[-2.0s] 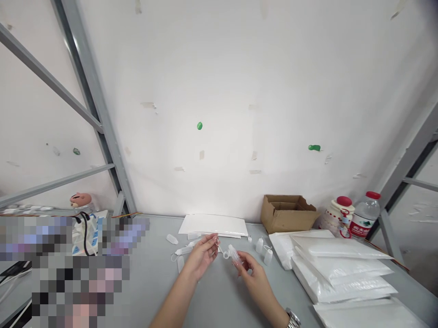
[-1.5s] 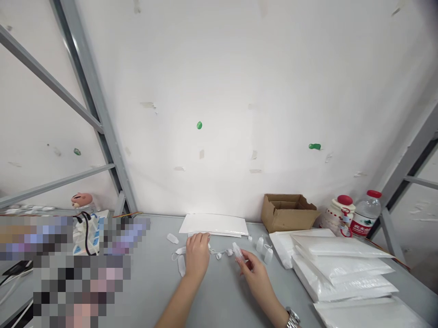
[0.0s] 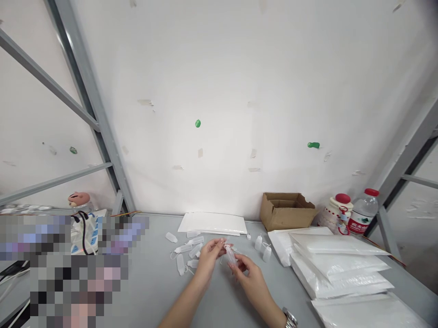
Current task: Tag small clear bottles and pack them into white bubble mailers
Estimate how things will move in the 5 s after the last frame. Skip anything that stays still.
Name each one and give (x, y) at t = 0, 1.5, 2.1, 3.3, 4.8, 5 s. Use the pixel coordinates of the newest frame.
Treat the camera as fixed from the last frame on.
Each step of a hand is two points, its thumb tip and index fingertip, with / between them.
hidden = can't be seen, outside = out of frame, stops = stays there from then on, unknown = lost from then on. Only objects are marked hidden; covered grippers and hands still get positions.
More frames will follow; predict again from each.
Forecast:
left hand: (226, 240)/(227, 241) (232, 248)/(232, 244) (229, 244)/(231, 241) (230, 244)/(233, 240) (226, 241)/(234, 245) (228, 241)/(235, 245)
right hand: (230, 262)/(229, 257) (232, 263)/(231, 259) (233, 259)/(227, 260) (236, 263)/(234, 257) (237, 253)/(230, 261) (233, 259)/(230, 257)

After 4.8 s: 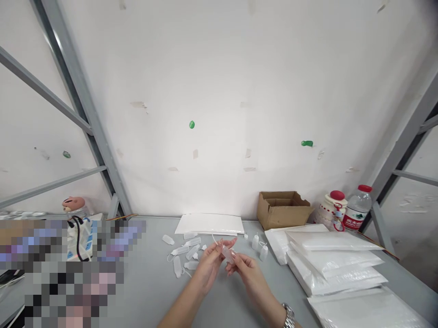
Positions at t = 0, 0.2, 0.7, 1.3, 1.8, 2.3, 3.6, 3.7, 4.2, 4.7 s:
thin white plastic tag: (215, 241) (218, 241) (222, 240) (228, 241) (224, 240) (220, 240) hidden hidden (217, 241) (223, 241)

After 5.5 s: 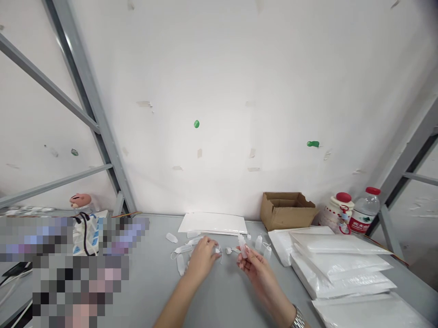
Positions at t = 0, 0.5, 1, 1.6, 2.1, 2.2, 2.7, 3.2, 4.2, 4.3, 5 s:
small clear bottle: (243, 248) (238, 249) (230, 262) (231, 261) (234, 260) (235, 259) (233, 259) (234, 261) (231, 259) (232, 259) (236, 257)
white cap with loop tag: (218, 251) (215, 250) (225, 245) (227, 249) (228, 249) (229, 250) (229, 246) (229, 252) (227, 248) (227, 249) (230, 251)
left hand: (216, 250)/(217, 245) (213, 251)/(217, 248) (226, 242)/(227, 241) (227, 245)/(224, 247) (228, 246)/(228, 246) (230, 247)/(230, 245) (227, 255)/(233, 242) (230, 246)/(230, 247) (227, 243)/(227, 244) (228, 244)/(230, 244) (230, 246)/(232, 245)
right hand: (246, 248)/(239, 251) (242, 251)/(234, 254) (235, 259)/(226, 270) (237, 257)/(231, 271) (232, 263)/(231, 259) (232, 263)/(233, 259) (238, 258)/(231, 267) (233, 263)/(231, 261) (236, 259)/(229, 265) (237, 257)/(230, 267) (240, 253)/(235, 267)

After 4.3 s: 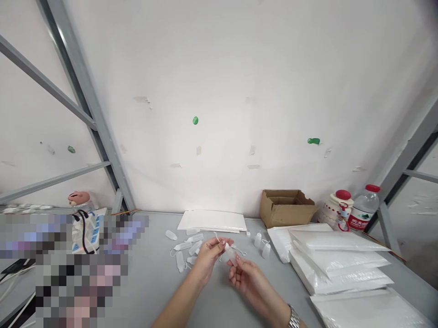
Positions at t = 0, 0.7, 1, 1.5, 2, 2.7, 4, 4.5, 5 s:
small clear bottle: (231, 256) (235, 254) (234, 255) (233, 257) (232, 255) (233, 256) (237, 255) (237, 248) (242, 245)
white cap with loop tag: (227, 246) (229, 248) (228, 246) (228, 248) (226, 247) (226, 248) (228, 247) (230, 242) (236, 238)
left hand: (227, 241)/(229, 242) (229, 243)/(231, 243) (228, 242)/(229, 241) (227, 242)/(229, 238) (216, 232)/(218, 230) (221, 235)/(226, 236) (224, 238)/(228, 242) (215, 231)/(214, 218) (207, 228)/(213, 221)
right hand: (236, 254)/(229, 265) (239, 250)/(235, 264) (236, 253)/(233, 255) (236, 253)/(229, 260) (233, 255)/(230, 258) (232, 256)/(230, 258) (236, 254)/(234, 253) (239, 253)/(236, 254) (243, 249)/(241, 247)

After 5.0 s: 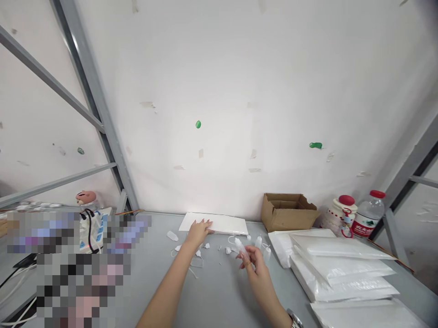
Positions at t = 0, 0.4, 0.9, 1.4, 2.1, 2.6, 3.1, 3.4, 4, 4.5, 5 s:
small clear bottle: (242, 248) (247, 247) (242, 255) (246, 285) (244, 251) (253, 252) (252, 253) hidden hidden hidden hidden
white cap with loop tag: (236, 241) (245, 238) (240, 256) (234, 281) (239, 245) (242, 252) hidden hidden hidden hidden hidden
white bubble mailer: (216, 223) (217, 199) (221, 225) (224, 299) (240, 293) (233, 291) (232, 295) (228, 291) (229, 289) (229, 285) (230, 282)
left hand: (207, 230)/(214, 223) (203, 217)/(207, 212) (219, 234)/(220, 229) (219, 249)/(233, 271) (242, 297)/(246, 280) (243, 288)/(242, 269) (244, 277)/(245, 274) (236, 250)/(242, 264) (236, 250)/(239, 263) (231, 244)/(234, 258) (227, 241)/(230, 250)
right hand: (243, 252)/(241, 250) (246, 250)/(242, 246) (242, 252)/(235, 249) (245, 287)/(239, 283) (247, 254)/(242, 259) (251, 252)/(250, 248) (248, 253)/(249, 257) (247, 251)/(248, 250) (245, 249)/(253, 267) (272, 235)/(271, 232) (265, 239)/(268, 251)

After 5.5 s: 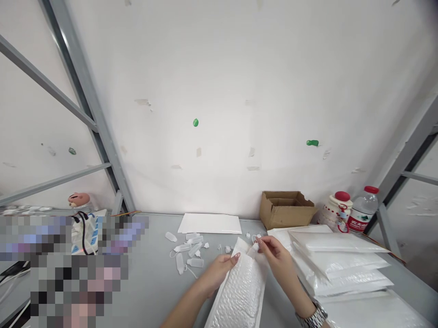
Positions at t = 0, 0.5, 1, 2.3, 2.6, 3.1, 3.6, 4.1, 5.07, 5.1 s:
white bubble mailer: (240, 290) (233, 291) (232, 292) (229, 291) (232, 292) (229, 291) (233, 294) (228, 293) (224, 289) (224, 289)
left hand: (241, 254)/(247, 268) (241, 252)/(244, 270) (240, 252)/(240, 269) (238, 252)/(234, 269) (239, 253)/(238, 271) (238, 250)/(235, 267) (242, 253)/(232, 270) (240, 282)/(242, 277) (235, 249)/(240, 262) (235, 249)/(240, 262)
right hand: (260, 240)/(259, 243) (248, 244)/(252, 253) (246, 249)/(247, 252) (254, 246)/(253, 249) (245, 251)/(249, 256) (245, 250)/(240, 251) (248, 257)/(247, 258) (248, 252)/(246, 255) (248, 250)/(249, 255) (248, 249)/(249, 255)

